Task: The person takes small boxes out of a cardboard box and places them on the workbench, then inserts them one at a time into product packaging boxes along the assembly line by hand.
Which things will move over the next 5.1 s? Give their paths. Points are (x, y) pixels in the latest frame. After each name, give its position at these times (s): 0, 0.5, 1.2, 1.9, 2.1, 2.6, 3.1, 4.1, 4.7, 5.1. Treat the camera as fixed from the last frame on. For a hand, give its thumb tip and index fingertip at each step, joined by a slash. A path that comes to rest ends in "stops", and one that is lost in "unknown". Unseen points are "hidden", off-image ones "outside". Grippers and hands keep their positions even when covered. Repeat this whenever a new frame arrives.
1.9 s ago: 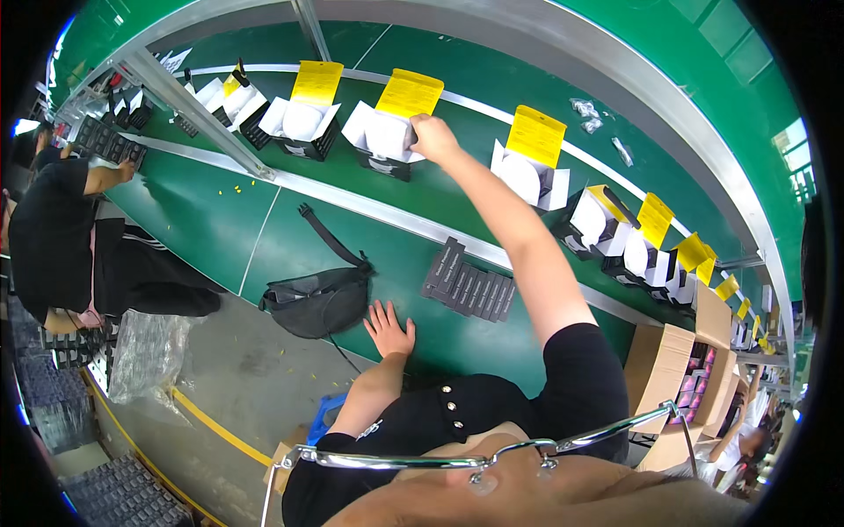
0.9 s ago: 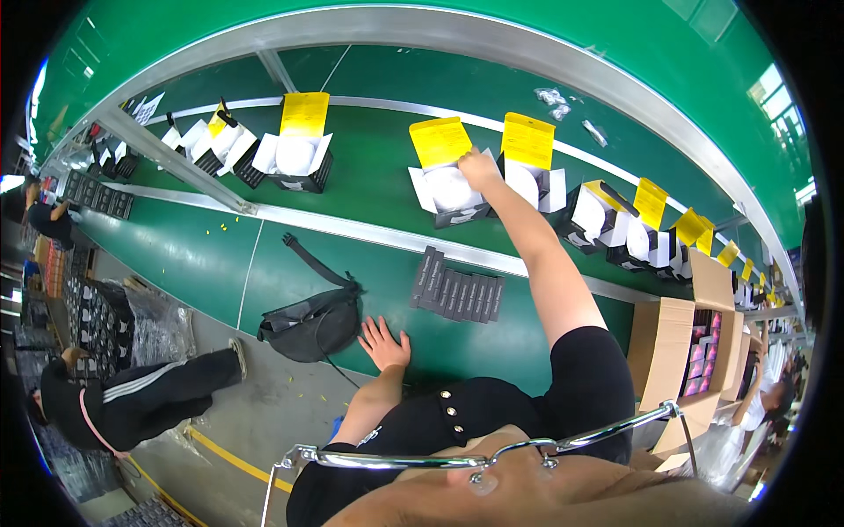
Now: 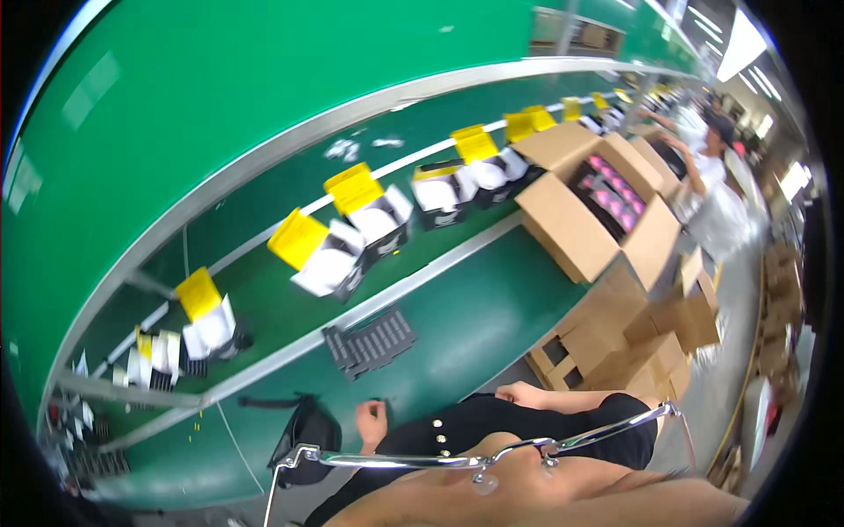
open packaging box with yellow lid: (211, 323) (211, 323) (211, 323) (211, 323) (211, 323) (211, 323) (211, 323) (211, 323) (233, 320) (219, 323)
small black and pink box: (342, 334) (342, 334) (342, 334) (342, 334) (342, 334) (342, 334) (298, 360) (252, 311) (266, 301) hidden
small black and pink box: (334, 339) (334, 339) (334, 339) (334, 339) (334, 339) (334, 339) (288, 365) (247, 388) (243, 364) (218, 352)
left hand: (377, 405)/(366, 403) (435, 394)/(428, 396) (447, 384)/(438, 386) (462, 384)/(453, 384) (450, 386)/(442, 386) (377, 396)/(371, 396) (305, 371)/(277, 370) (239, 394)/(237, 395) (235, 368)/(229, 365) (215, 367)/(197, 363)
right hand: (498, 408)/(501, 405) (490, 419)/(485, 411) (490, 404)/(486, 412) (497, 423)/(505, 420) (438, 403)/(444, 398) (427, 402)/(430, 393) (412, 403)/(414, 393) (242, 326)/(236, 299) (248, 304)/(244, 296) (204, 358)/(206, 337)

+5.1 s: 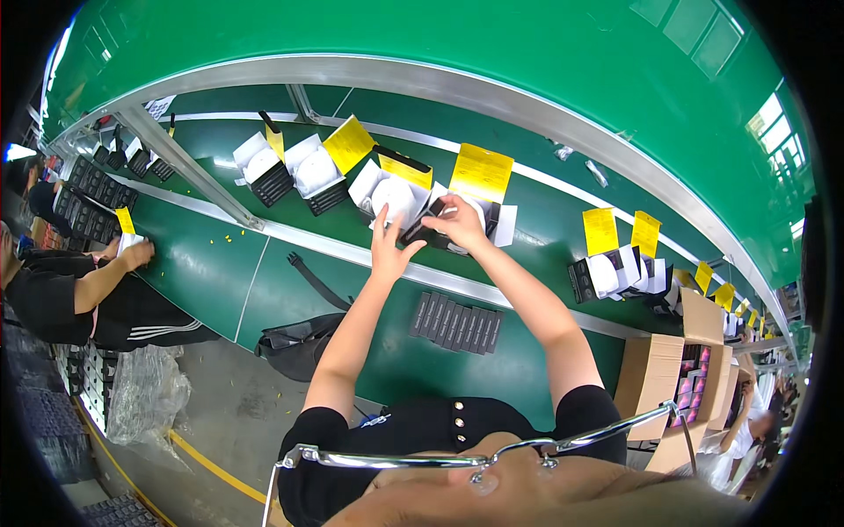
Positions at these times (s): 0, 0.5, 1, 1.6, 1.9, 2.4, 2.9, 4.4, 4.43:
small black and pink box: (423, 224) (412, 210) (413, 215) (412, 197) hidden hidden hidden hidden hidden
left hand: (424, 241)/(406, 216) (425, 262)/(413, 226) (423, 263)/(415, 226) (399, 230)/(403, 227) (407, 232)/(408, 230) (392, 244)/(405, 230) (448, 340)/(457, 332) (652, 321)/(648, 329) (652, 322)/(647, 329)
right hand: (425, 223)/(440, 203) (415, 205)/(414, 182) (414, 208)/(416, 195) (419, 201)/(419, 182) (413, 202)/(415, 191) (407, 215)/(413, 206) (474, 326)/(482, 319) (660, 366)/(674, 350) (660, 366)/(672, 351)

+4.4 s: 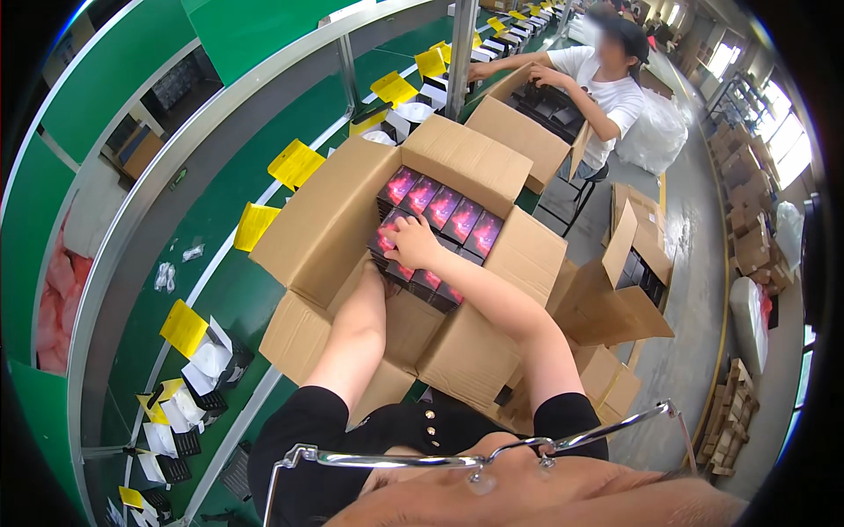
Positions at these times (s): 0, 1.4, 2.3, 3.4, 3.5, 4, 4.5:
open packaging box with yellow lid: (161, 441) (161, 441) (161, 441) (161, 441) (161, 441) (161, 441) (174, 428)
stack of small black boxes: (392, 237) (333, 194) (268, 422) (240, 472) stops
small black and pink box: hidden hidden hidden (232, 486) (233, 487) (200, 477) (180, 415)
left hand: (371, 221)/(380, 226) (253, 286)/(288, 274) (235, 500)/(238, 479) (262, 521)/(274, 518) (261, 522)/(273, 518) (257, 525)/(268, 520) (255, 526)/(265, 521)
right hand: (390, 259)/(387, 231) (234, 354)/(209, 315) (222, 514)/(212, 511) (222, 488)/(224, 468) (225, 489)/(224, 470) (195, 473)/(191, 459) (177, 418)/(173, 407)

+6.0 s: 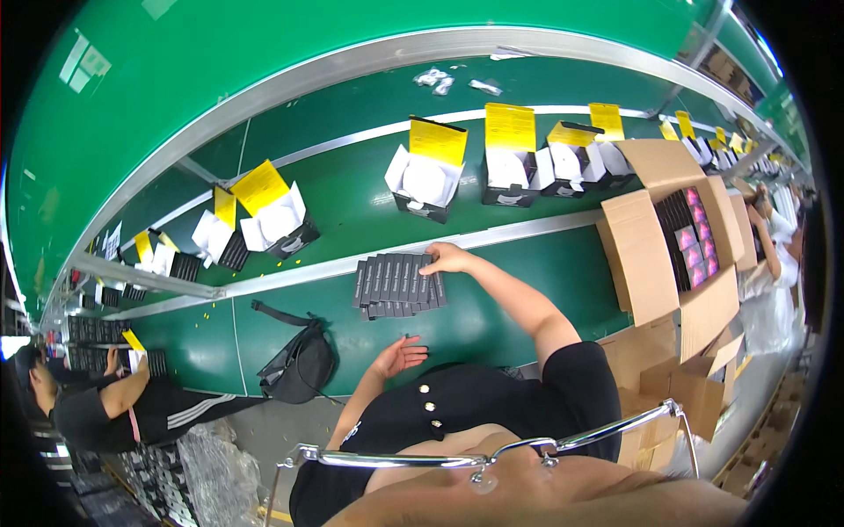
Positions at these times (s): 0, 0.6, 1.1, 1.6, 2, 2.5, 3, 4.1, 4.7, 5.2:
small black and pink box: (427, 277) (443, 181) (448, 189) hidden hidden hidden hidden hidden hidden hidden
small black and pink box: hidden hidden hidden hidden (370, 291) (289, 200) (300, 212) (301, 215) hidden hidden
small black and pink box: hidden hidden hidden hidden hidden hidden hidden (310, 300) (230, 244) (236, 236)
left hand: (402, 338)/(420, 340) (388, 341)/(407, 343) (378, 343)/(396, 343) (366, 345)/(385, 345) (358, 345)/(377, 348) (347, 350)/(366, 350) (338, 350)/(357, 348) (314, 351)/(333, 351) (301, 355)/(320, 354) unknown
right hand: (420, 272)/(422, 253) (440, 178)/(444, 161) (448, 176)/(446, 164) (442, 186)/(446, 172) (367, 279)/(376, 264) (292, 205)/(286, 181) (305, 210)/(291, 202) (301, 287)/(314, 258) (235, 244)/(245, 219) (240, 242)/(249, 223)

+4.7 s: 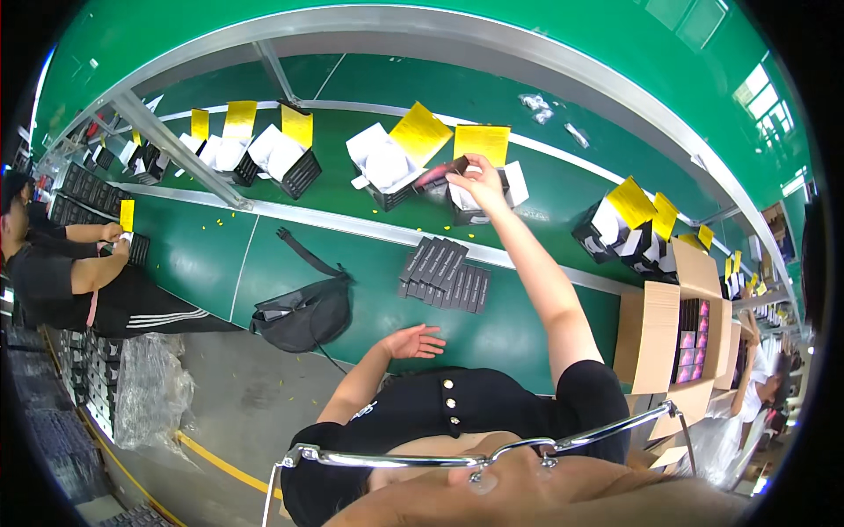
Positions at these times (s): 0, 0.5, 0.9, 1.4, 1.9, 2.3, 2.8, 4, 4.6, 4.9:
open packaging box with yellow lid: (392, 165) (392, 165) (408, 168) stops
stack of small black boxes: (434, 262) (434, 262) (434, 262) (434, 262) (434, 262) (434, 262) (365, 241) (327, 243) stops
small black and pink box: hidden hidden hidden hidden hidden hidden hidden hidden (337, 229) (336, 143)
right hand: (449, 180)/(464, 159) (429, 176)/(447, 163) (444, 169)/(457, 150) (435, 169)/(438, 162) (417, 241)/(429, 228) (445, 325)/(460, 312) (430, 322)/(446, 309) (401, 298)/(413, 290) (332, 205)/(337, 199) (331, 145)/(341, 126)

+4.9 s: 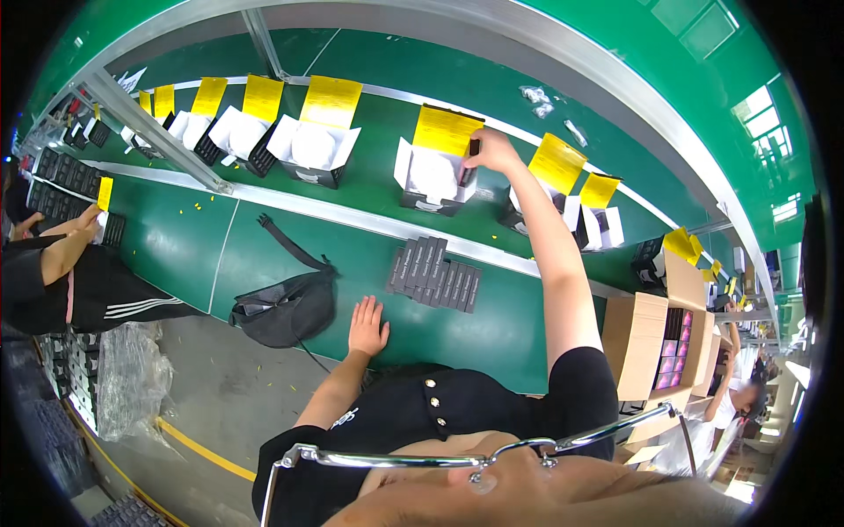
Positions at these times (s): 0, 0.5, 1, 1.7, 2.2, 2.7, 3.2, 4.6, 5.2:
small black and pink box: (470, 161) (459, 176) (454, 176) (465, 153) (475, 163) (450, 177) hidden hidden hidden
small black and pink box: hidden hidden hidden hidden hidden hidden hidden (304, 231) (266, 119)
left hand: (388, 324)/(381, 304) (376, 320)/(369, 299) (359, 319)/(352, 298) (330, 295)/(319, 282) (427, 197)/(446, 189) (431, 196)/(438, 192) (281, 208)/(282, 202) (262, 281)/(258, 268) (249, 277)/(245, 266)
right hand: (467, 163)/(474, 142) (464, 175)/(462, 163) (459, 171)/(458, 163) (470, 166)/(476, 144) (476, 177)/(484, 150) (456, 167)/(457, 158) (343, 218)/(361, 201) (301, 196)/(317, 188) (262, 127)/(284, 105)

